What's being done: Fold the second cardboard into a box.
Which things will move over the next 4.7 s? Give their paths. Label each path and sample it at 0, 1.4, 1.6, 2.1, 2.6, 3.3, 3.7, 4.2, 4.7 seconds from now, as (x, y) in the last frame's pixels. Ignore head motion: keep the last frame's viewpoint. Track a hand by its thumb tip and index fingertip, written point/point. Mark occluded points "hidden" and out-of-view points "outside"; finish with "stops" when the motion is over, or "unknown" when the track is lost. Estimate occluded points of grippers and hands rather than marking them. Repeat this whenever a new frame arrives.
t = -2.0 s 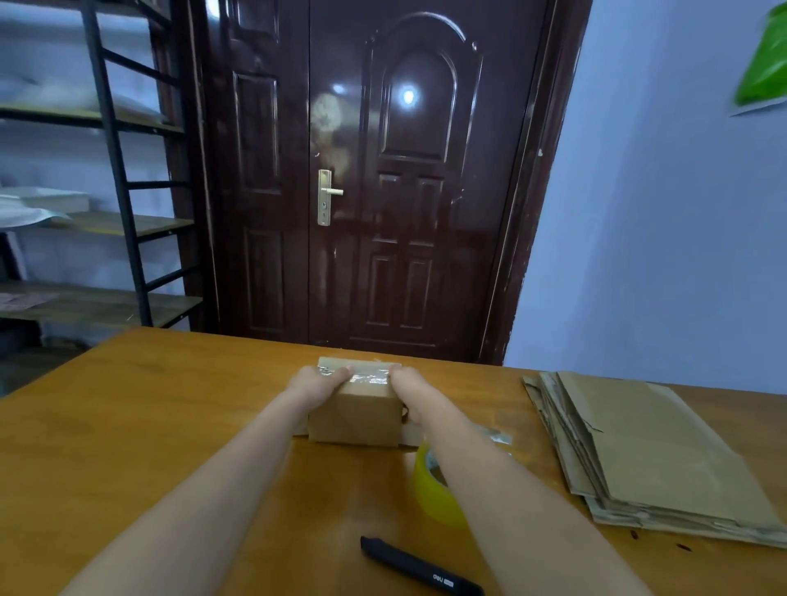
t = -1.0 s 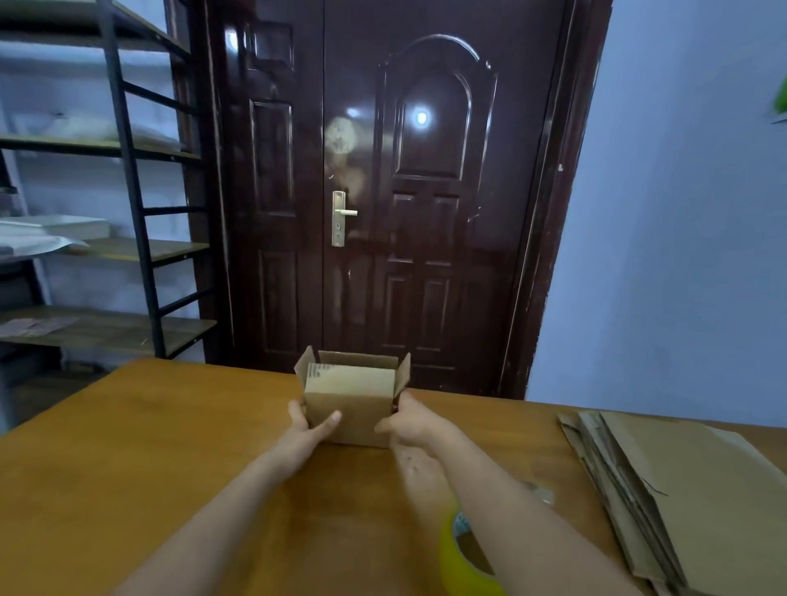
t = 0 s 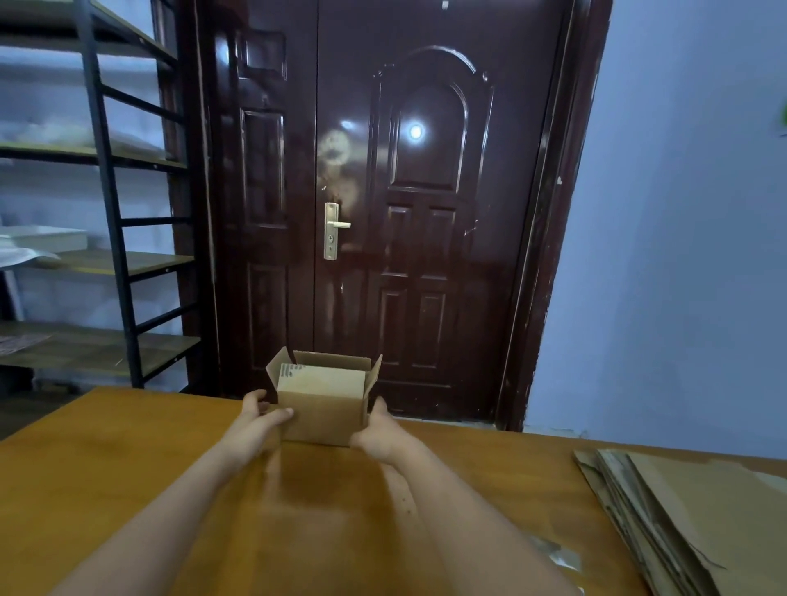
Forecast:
small brown cardboard box: (322, 401) (313, 466) stops
brown cardboard box blank: (719, 522) (668, 528) (665, 532) (644, 464) (504, 335) (399, 448) (400, 446) (408, 447) (409, 450)
left hand: (292, 410)/(270, 388) (760, 563)/(690, 505) (755, 554)/(707, 516) (693, 417)/(664, 405) (576, 302)/(590, 276) (419, 413)/(424, 370) (332, 415)/(316, 393) (354, 395)/(357, 380) (354, 394)/(406, 400)
right hand: (351, 442)/(381, 396) outside outside outside (699, 391)/(695, 385) (487, 425)/(518, 383) (485, 449)/(489, 406) (473, 451)/(493, 400) (471, 448)/(473, 423)

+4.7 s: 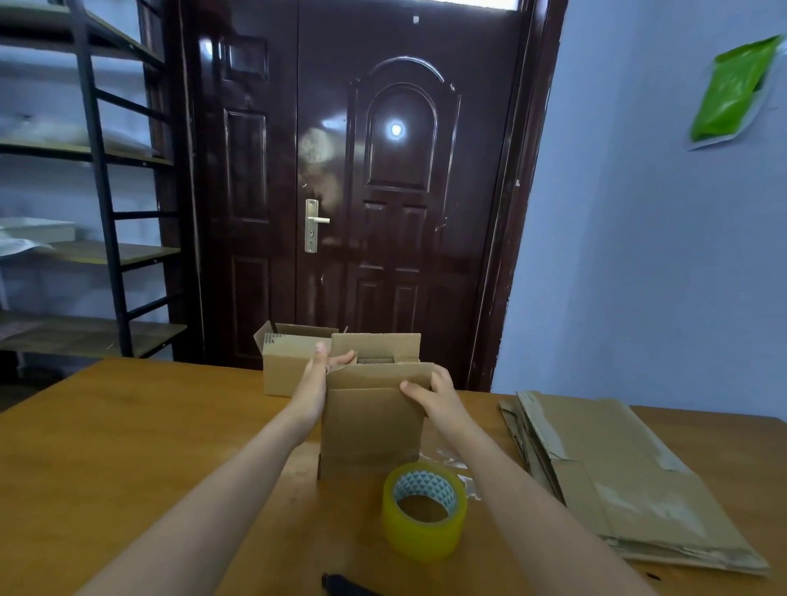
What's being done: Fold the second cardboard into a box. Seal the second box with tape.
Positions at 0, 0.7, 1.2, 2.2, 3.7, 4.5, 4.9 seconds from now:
yellow roll of packing tape: (424, 510) (424, 510) (424, 510) (423, 519) (451, 363) (408, 356) (401, 357)
left hand: (318, 342)/(358, 350) (359, 371)/(347, 358) (358, 374)/(347, 365) (356, 369)/(358, 378) (352, 371)/(368, 365) (366, 348)/(365, 360) (359, 338)/(357, 350)
right hand: (402, 381)/(408, 368) (405, 373)/(419, 356) (402, 377)/(409, 360) (374, 534)/(366, 481) (422, 322)/(417, 329) (370, 341)/(357, 338) (356, 300)/(353, 290)

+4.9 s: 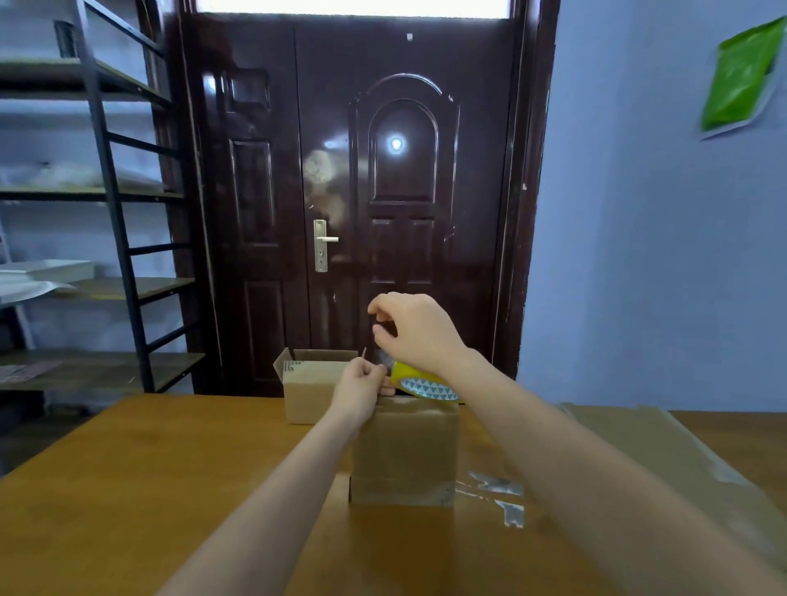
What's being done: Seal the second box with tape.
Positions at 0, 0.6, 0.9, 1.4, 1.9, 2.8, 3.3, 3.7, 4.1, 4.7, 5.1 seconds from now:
yellow roll of packing tape: (427, 380) (423, 383) (429, 327) (517, 323) (535, 357) (536, 387) (506, 407) (496, 408) (487, 426) (479, 434) (478, 434)
left hand: (381, 362)/(381, 375) (376, 362)/(374, 376) (372, 324)/(372, 335) (356, 308)/(365, 313) (337, 324)/(345, 326) (352, 359)/(361, 355) (335, 380)/(340, 366) (325, 385)/(321, 376) (327, 382)/(321, 373) (317, 376)/(321, 371) (315, 373)/(319, 377)
right hand: (377, 324)/(372, 314) (421, 418)/(431, 366) (443, 342)/(445, 305) (547, 312)/(536, 295) (578, 358)/(539, 330) (550, 358)/(525, 342) (510, 378)/(487, 361) (503, 385)/(480, 366) (498, 412)/(472, 382) (491, 417)/(465, 388) (490, 418)/(465, 386)

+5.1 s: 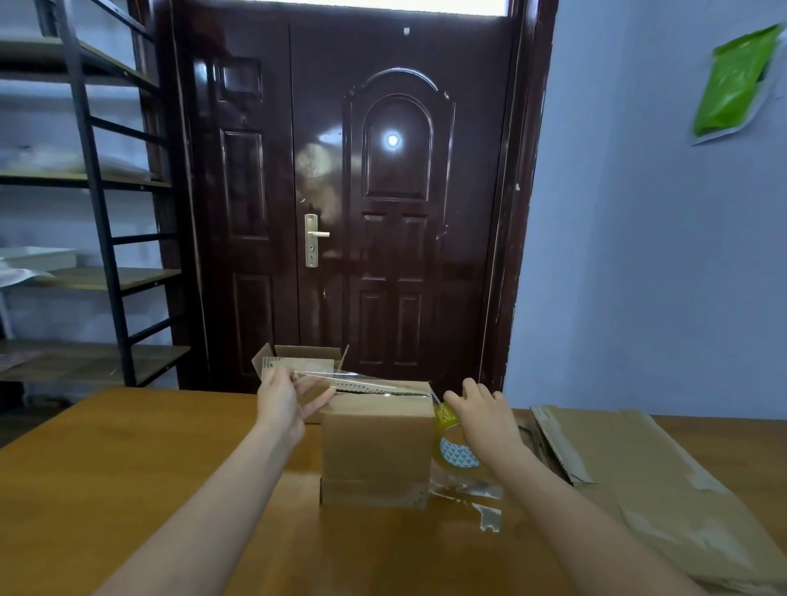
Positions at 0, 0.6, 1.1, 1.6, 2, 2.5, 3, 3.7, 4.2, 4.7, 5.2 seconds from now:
brown cardboard box blank: (376, 444) (376, 444) (366, 443) stops
yellow roll of packing tape: (459, 436) (453, 436) (445, 439) (444, 438) (445, 438) (440, 445) (440, 446) (440, 447) (450, 459) stops
black utility knife: hidden hidden hidden hidden hidden hidden hidden outside outside (444, 478) (442, 445)
left hand: (291, 371)/(295, 375) (291, 402)/(297, 398) (308, 415)/(317, 423) (311, 422)/(318, 426) (306, 420)/(317, 425) (376, 398)/(377, 372) (398, 411)/(410, 390) (404, 415)/(409, 390) (405, 418)/(408, 392) (403, 398)/(403, 398) (405, 391)/(406, 394)
right hand: (470, 420)/(446, 387) (466, 417)/(442, 387) (456, 420)/(436, 391) (447, 418)/(427, 389) (447, 414)/(430, 391) (445, 421)/(423, 391) (451, 462)/(435, 429) (446, 434)/(444, 390) outside (449, 499)/(439, 510) (442, 457)/(428, 468)

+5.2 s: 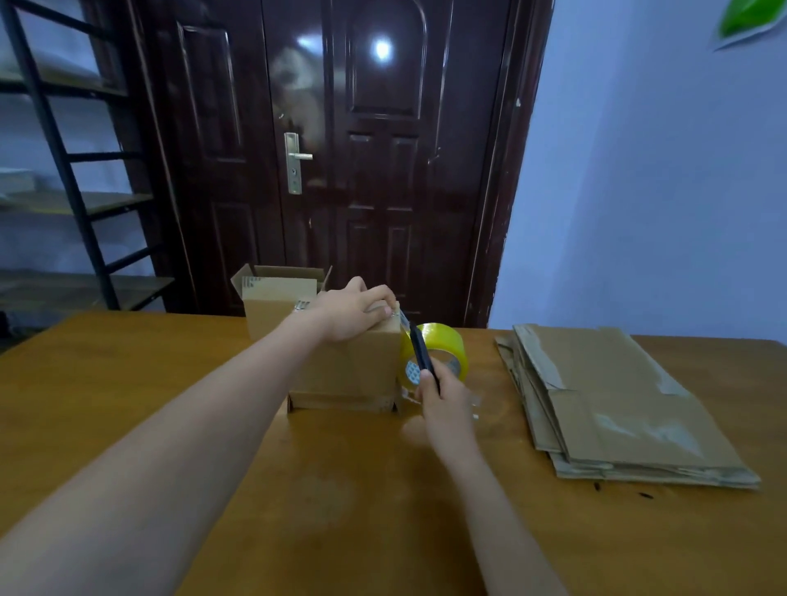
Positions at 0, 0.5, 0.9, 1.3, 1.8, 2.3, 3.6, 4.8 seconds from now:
brown cardboard box blank: (347, 359) (346, 360) (338, 374) (334, 376) (324, 381) (325, 381) stops
yellow roll of packing tape: (434, 356) (434, 356) (434, 356) (434, 356) (434, 356) (434, 356) (410, 361) (402, 359)
black utility knife: (424, 356) (419, 362) (418, 376) (423, 372) (408, 373) (399, 398) (369, 475) (369, 475)
left hand: (389, 306)/(390, 309) (388, 310)/(406, 316) (381, 329)/(398, 335) (391, 344)/(389, 333) (391, 358)/(392, 335) (391, 358)/(399, 336) (387, 355)/(395, 334) (385, 353)/(389, 322)
right hand: (424, 365)/(409, 375) (420, 368)/(404, 376) (425, 377)/(411, 381) (426, 376)/(414, 389) (411, 374)/(400, 381) (408, 397)/(402, 405) (385, 387)/(386, 359) (386, 351)/(390, 327)

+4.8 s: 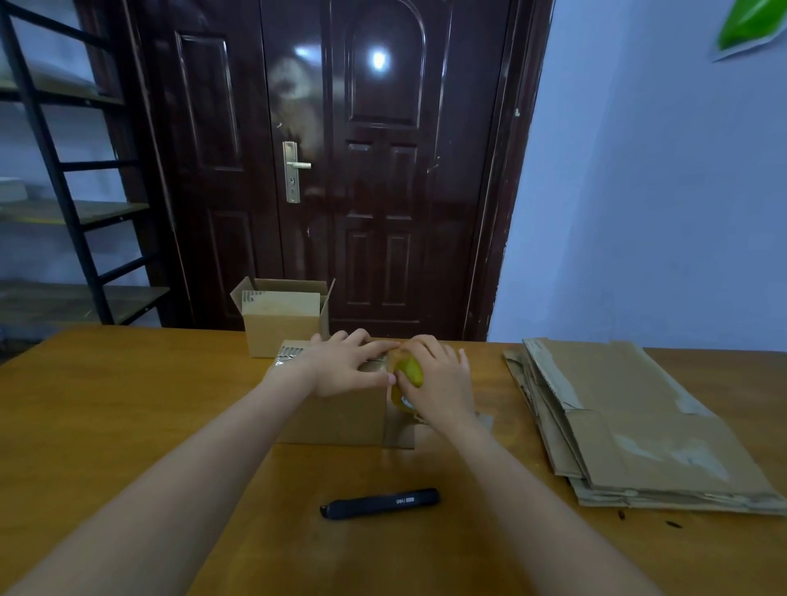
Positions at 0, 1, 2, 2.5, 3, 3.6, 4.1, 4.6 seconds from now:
brown cardboard box blank: (337, 404) (335, 405) (341, 405) (339, 406) (334, 400) (326, 403) (329, 400) (336, 381)
yellow roll of packing tape: (416, 381) (437, 381) (421, 425) (417, 463) (405, 466) stops
left hand: (394, 372)/(397, 338) (396, 372)/(396, 377) (395, 374)/(396, 381) (396, 377)/(395, 387) (372, 317)/(380, 302) (330, 341)/(296, 342) (320, 345)/(277, 339) (285, 317)/(302, 340)
right hand: (395, 370)/(398, 344) (428, 355)/(429, 358) (432, 421)/(428, 423) (418, 478)/(419, 483) (429, 350)/(415, 347) (339, 344)/(355, 331) (359, 346)/(391, 334) (393, 305)/(395, 339)

